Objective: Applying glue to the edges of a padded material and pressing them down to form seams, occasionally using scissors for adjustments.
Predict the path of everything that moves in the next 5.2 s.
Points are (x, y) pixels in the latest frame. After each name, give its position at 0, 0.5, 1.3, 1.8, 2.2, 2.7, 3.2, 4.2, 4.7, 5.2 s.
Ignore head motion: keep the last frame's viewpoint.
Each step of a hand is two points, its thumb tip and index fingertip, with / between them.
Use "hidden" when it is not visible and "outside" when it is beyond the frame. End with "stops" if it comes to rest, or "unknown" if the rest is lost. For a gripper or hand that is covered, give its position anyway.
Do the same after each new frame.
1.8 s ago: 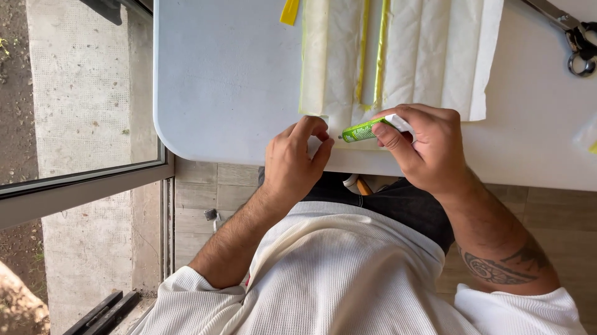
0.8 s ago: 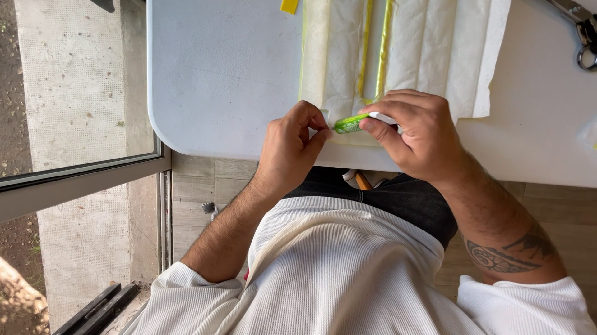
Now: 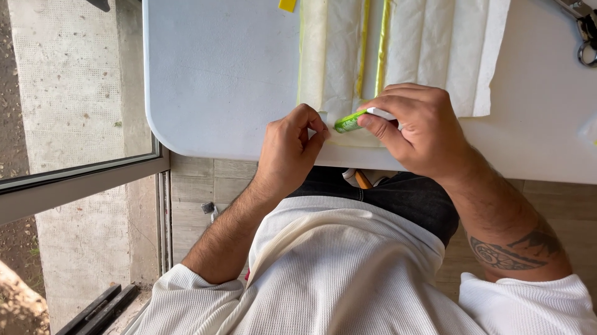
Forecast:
green and white glue tube: (360, 119) (362, 122) (400, 125) (429, 126) (434, 126) (468, 124) (465, 129) (510, 116) (559, 124) (538, 119)
white quilted padded panel with yellow-trimmed slot: (397, 56) (398, 57) (395, 64) (397, 67) (393, 68) (393, 70) (393, 70) (397, 73) (391, 64) (363, 73)
left hand: (319, 133)/(317, 133) (321, 133)/(317, 136) (319, 135)/(314, 138) (321, 135)/(313, 138) (318, 134)/(313, 138) (320, 131)/(314, 136) (319, 133)/(313, 137) (341, 153)/(337, 153) (352, 126)/(346, 99) (439, 72)/(446, 73)
right hand: (356, 110)/(359, 115) (357, 116)/(362, 122) (393, 123)/(401, 123) (422, 126)/(432, 120) (428, 127)/(437, 124) (462, 125)/(472, 119) (461, 131)/(469, 123) (533, 114)/(518, 109) (586, 127)/(557, 127) (567, 120)/(543, 123)

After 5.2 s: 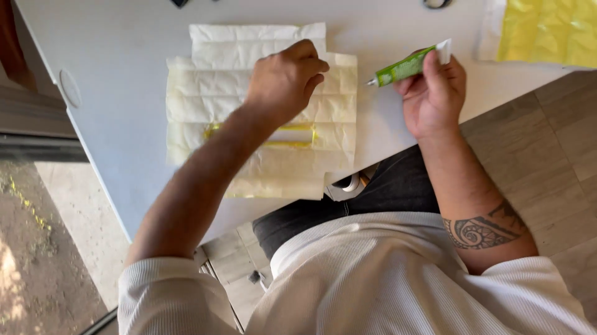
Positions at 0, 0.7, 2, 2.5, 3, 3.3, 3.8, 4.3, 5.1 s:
green and white glue tube: (410, 66) (398, 60) (359, 41) (353, 42) (355, 41) (354, 72) (357, 80) (360, 86) (359, 101)
left hand: (318, 77)/(323, 75) (327, 83)/(333, 71) (332, 124)/(335, 70) (332, 124)/(334, 69) (330, 123)/(334, 70) (330, 127)/(333, 71) (331, 129)/(333, 70) (331, 149)/(335, 71) (328, 151)/(335, 69)
right hand: (428, 54)/(418, 66) (413, 50)/(403, 57) (350, 40)/(350, 41) (345, 42)/(343, 41) (348, 36)/(346, 36) (349, 68)/(344, 63) (354, 83)/(347, 73) (357, 91)/(349, 81) (361, 107)/(353, 98)

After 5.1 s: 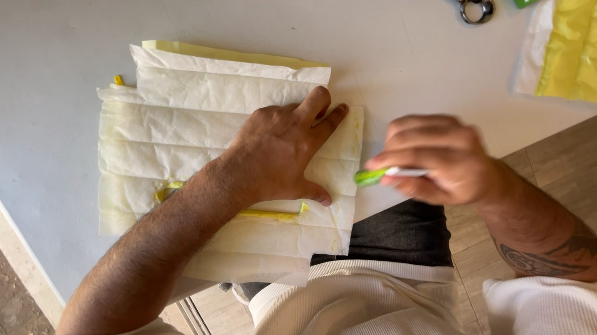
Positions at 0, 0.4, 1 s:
green and white glue tube: (384, 174) (430, 190) (377, 189)
left hand: (328, 207)/(342, 105) (331, 185)/(348, 96) (332, 238)/(322, 185)
right hand: (388, 185)/(374, 166) (433, 193)/(414, 165) (372, 202)/(363, 186)

